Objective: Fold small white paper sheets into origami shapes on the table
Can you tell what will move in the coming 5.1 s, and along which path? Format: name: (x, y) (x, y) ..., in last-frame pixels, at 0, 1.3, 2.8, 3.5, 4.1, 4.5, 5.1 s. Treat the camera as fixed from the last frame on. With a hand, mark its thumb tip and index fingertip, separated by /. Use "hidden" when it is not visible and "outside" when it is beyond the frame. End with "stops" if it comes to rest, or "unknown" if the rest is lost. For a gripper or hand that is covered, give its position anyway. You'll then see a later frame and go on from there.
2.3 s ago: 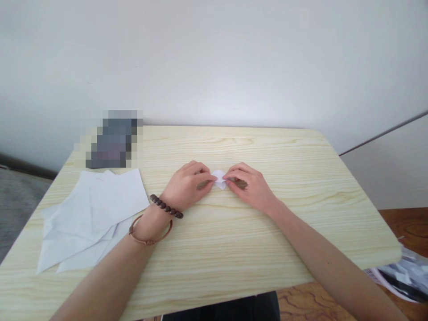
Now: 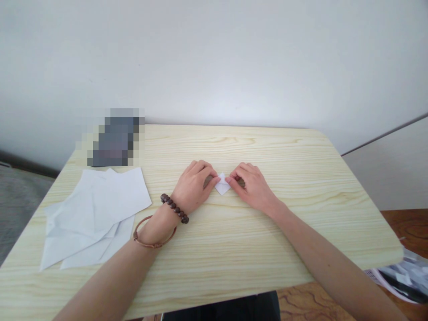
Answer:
left hand: (218, 178)/(216, 179) (216, 179)/(219, 179) (223, 181)/(220, 186) (222, 181)/(222, 184) (223, 183)/(225, 182) (221, 183)/(221, 186) (223, 186)/(221, 191)
right hand: (227, 178)/(233, 184) (227, 180)/(231, 180) (227, 186)/(227, 191) (229, 183)/(231, 189) (228, 186)/(234, 193) (226, 190)/(232, 197) (227, 189)/(230, 195)

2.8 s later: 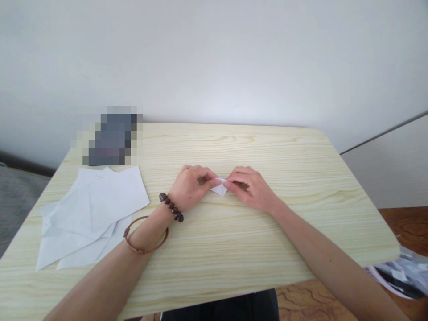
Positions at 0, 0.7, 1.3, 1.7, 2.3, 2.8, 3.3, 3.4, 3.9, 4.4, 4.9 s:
small folded white paper: (221, 186) (222, 182) (222, 184) (219, 189) (218, 186) (221, 181) (224, 176) (224, 176) (222, 178) (222, 183) (221, 184)
left hand: (222, 180)/(219, 185) (220, 180)/(221, 183) (222, 181)/(224, 180) (220, 182)/(220, 185) (222, 185)/(220, 190) (218, 180)/(222, 189) (218, 174)/(222, 176) (219, 176)/(221, 176) (220, 181)/(221, 175) (218, 180)/(218, 179) (217, 182)/(215, 182)
right hand: (226, 185)/(226, 189) (228, 182)/(229, 188) (227, 184)/(232, 192) (225, 189)/(231, 196) (226, 187)/(229, 194) (229, 181)/(229, 186) (232, 178)/(228, 175) (231, 180)/(227, 176) (226, 183)/(222, 174) (225, 182)/(223, 179) (229, 182)/(223, 181)

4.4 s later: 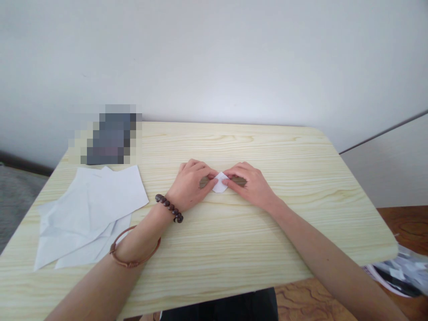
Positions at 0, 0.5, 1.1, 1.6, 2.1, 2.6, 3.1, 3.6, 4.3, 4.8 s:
left hand: (217, 180)/(217, 178) (216, 182)/(215, 181) (214, 183)/(217, 182) (209, 186)/(216, 187) (219, 183)/(215, 179) (220, 181)/(219, 180) (220, 179)/(220, 181) (225, 184)/(222, 181) (221, 178)/(223, 182) (222, 184)/(220, 183)
right hand: (224, 182)/(222, 178) (228, 181)/(222, 181) (233, 181)/(222, 181) (232, 186)/(221, 183) (225, 184)/(224, 177) (229, 182)/(229, 182) (227, 179)/(226, 182) (226, 179)/(227, 179) (226, 177)/(227, 182) (224, 184)/(224, 185)

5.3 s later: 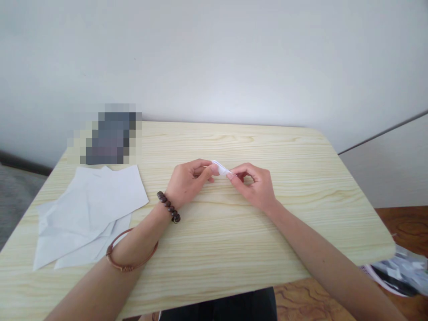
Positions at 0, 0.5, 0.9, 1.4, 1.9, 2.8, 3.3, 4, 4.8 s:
small folded white paper: (221, 169) (220, 174) (221, 176) (222, 178) (222, 179) (220, 179) (221, 175) stops
left hand: (219, 168)/(217, 169) (222, 173)/(222, 170) (223, 176)/(224, 169) (222, 178)/(224, 171) (218, 177)/(217, 169) (219, 175)/(209, 185) (215, 174)/(212, 176) (221, 170)/(219, 169) (220, 172)/(218, 174)
right hand: (229, 176)/(230, 177) (225, 183)/(223, 180) (225, 181)/(225, 183) (228, 179)/(226, 175) (226, 178)/(226, 179) (227, 177)/(226, 179) (229, 177)/(225, 172) (231, 178)/(223, 179) (227, 173)/(225, 175)

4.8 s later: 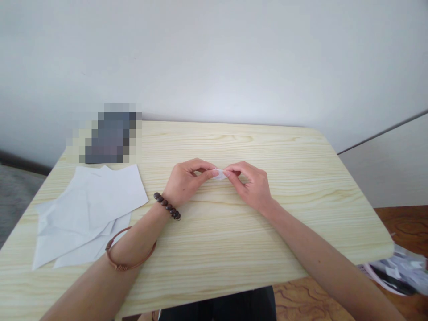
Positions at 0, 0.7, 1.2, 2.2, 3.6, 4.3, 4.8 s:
small folded white paper: (219, 174) (220, 174) (218, 178) (217, 178) (215, 165) stops
left hand: (220, 171)/(217, 173) (223, 177)/(220, 174) (223, 177)/(219, 176) (217, 173)/(215, 176) (208, 160)/(206, 161) (213, 177)/(212, 171) (211, 171)/(210, 172)
right hand: (227, 173)/(224, 174) (225, 173)/(226, 175) (226, 174)/(221, 175) (220, 173)/(218, 173) (228, 162)/(224, 162) (228, 163)/(226, 163) (220, 171)/(219, 171)

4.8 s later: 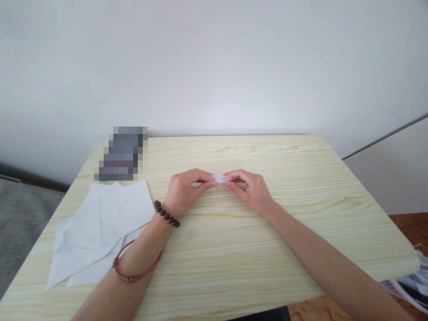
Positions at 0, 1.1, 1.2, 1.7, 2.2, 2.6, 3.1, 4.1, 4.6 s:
small folded white paper: (219, 178) (219, 180) (220, 179) (220, 179) (221, 182) (219, 182) (222, 188) (221, 187) (221, 182)
left hand: (217, 183)/(216, 184) (217, 178)/(214, 176) (217, 181)/(215, 175) (216, 185)/(221, 183) (219, 183)/(219, 185) (217, 182)/(214, 185) (221, 189)/(213, 191) (218, 187)/(221, 194) (217, 185)/(214, 195)

